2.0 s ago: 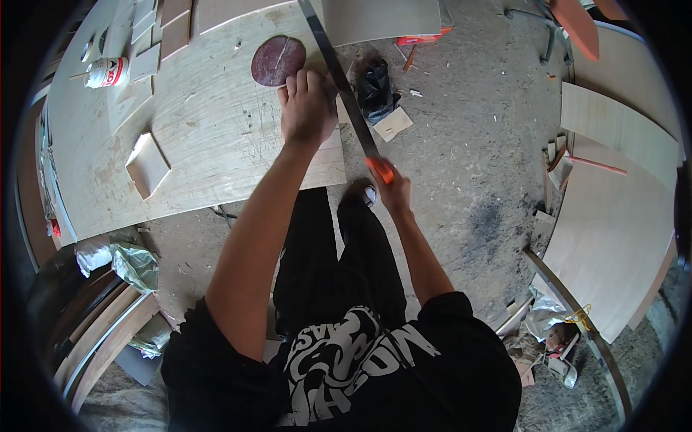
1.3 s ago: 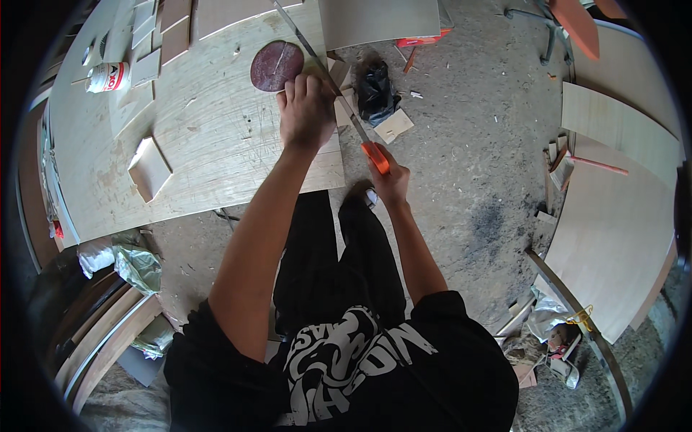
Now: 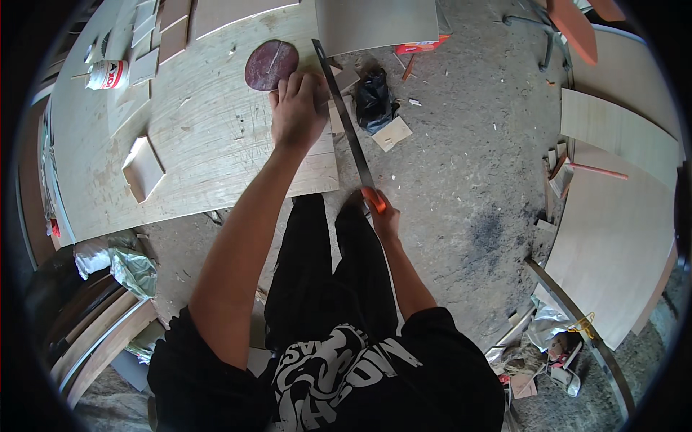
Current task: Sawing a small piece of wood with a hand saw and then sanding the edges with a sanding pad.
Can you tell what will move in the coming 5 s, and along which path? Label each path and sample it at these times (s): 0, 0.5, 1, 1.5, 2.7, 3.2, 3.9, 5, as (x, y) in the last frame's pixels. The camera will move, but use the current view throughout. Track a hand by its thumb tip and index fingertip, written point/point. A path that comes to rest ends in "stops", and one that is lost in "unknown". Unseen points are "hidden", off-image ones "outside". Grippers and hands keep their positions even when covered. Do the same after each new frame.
hand saw with orange handle: (353, 140) (332, 95) (383, 159) (385, 127) (184, 104) stops
small wood strip: (322, 89) (317, 89) (316, 80) (278, 140) (240, 143) (293, 119) (189, 98) (120, 153)
round maroon sanding pad: (271, 65) (271, 65) (271, 65) (271, 65) (295, 70) (285, 108) (188, 68) (65, 157)
left hand: (322, 89)/(321, 82) (315, 90)/(315, 83) (320, 90)/(312, 76) (274, 132)/(284, 138) (222, 146)/(225, 141) (276, 121)/(282, 115) (174, 106)/(220, 92) (115, 165)/(134, 174)
right hand: (367, 198)/(374, 186) (354, 169)/(363, 153) (385, 229)/(391, 219) (405, 198)/(404, 195) (298, 73)/(336, 54) (312, 120)/(302, 91) (260, 98)/(244, 35) (131, 150)/(125, 97)

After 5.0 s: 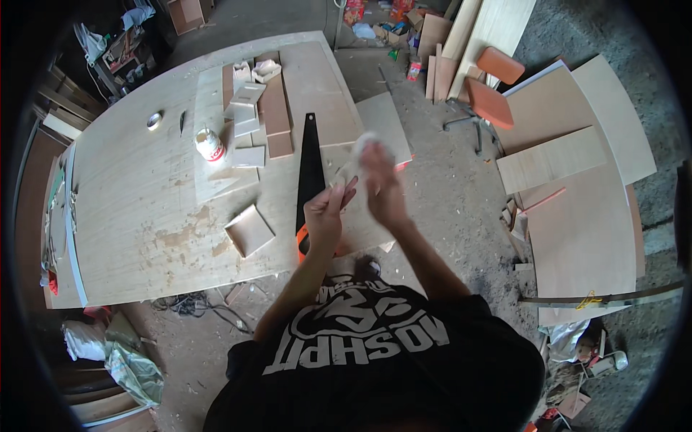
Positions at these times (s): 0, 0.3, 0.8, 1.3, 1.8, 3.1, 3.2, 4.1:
small wood strip: (346, 176) (344, 179) (341, 187) (345, 180) (337, 190) (332, 198) (333, 197) (329, 201)
round maroon sanding pad: (371, 152) (356, 156) (365, 162) (366, 153) (357, 176) (349, 183) stops
left hand: (336, 182)/(348, 189) (339, 179)/(350, 178) (340, 194)/(341, 182) (335, 190)/(339, 184) (335, 193)/(342, 192) (326, 206)/(332, 200) (326, 206)/(333, 201) (324, 209)/(331, 209)
right hand: (370, 172)/(365, 153) (361, 176)/(358, 153) (358, 188)/(352, 167) (357, 185)/(353, 162) (361, 188)/(355, 165) (349, 198)/(338, 178) stops

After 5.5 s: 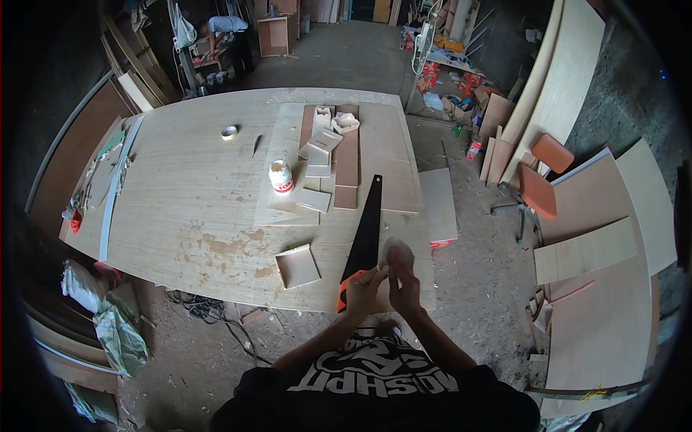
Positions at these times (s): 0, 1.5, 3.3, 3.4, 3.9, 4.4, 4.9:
small wood strip: (383, 270) (397, 249) (398, 248) (404, 246) (421, 238) (413, 241) (416, 247)
round maroon sanding pad: (398, 257) (430, 283) (409, 288) (415, 286) (433, 276) (426, 278) (429, 287)
left hand: (382, 269)/(386, 271) (365, 248)/(377, 249) (391, 248)/(393, 254) (396, 246)/(397, 254) (401, 246)/(408, 254) (397, 251)/(403, 259) (405, 259)/(406, 254)
right hand: (396, 267)/(394, 251) (429, 251)/(416, 252) (413, 274)/(412, 257) (417, 272)/(414, 256) (433, 261)/(433, 244) (425, 263)/(425, 245) (425, 270)/(428, 252)

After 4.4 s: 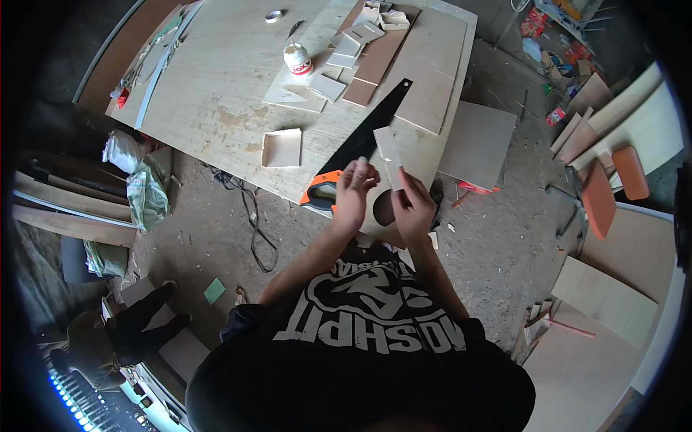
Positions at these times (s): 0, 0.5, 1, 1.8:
small wood strip: (389, 158) (394, 166) (371, 180) (287, 177)
round maroon sanding pad: (387, 207) (389, 220) (374, 234) (398, 175)
left hand: (361, 161)/(369, 173) (375, 175)/(382, 171) (367, 182)/(378, 172) (273, 173)/(288, 174)
right hand: (397, 189)/(401, 168) (396, 199)/(405, 179) (376, 210)/(381, 188) (403, 156)/(408, 158)

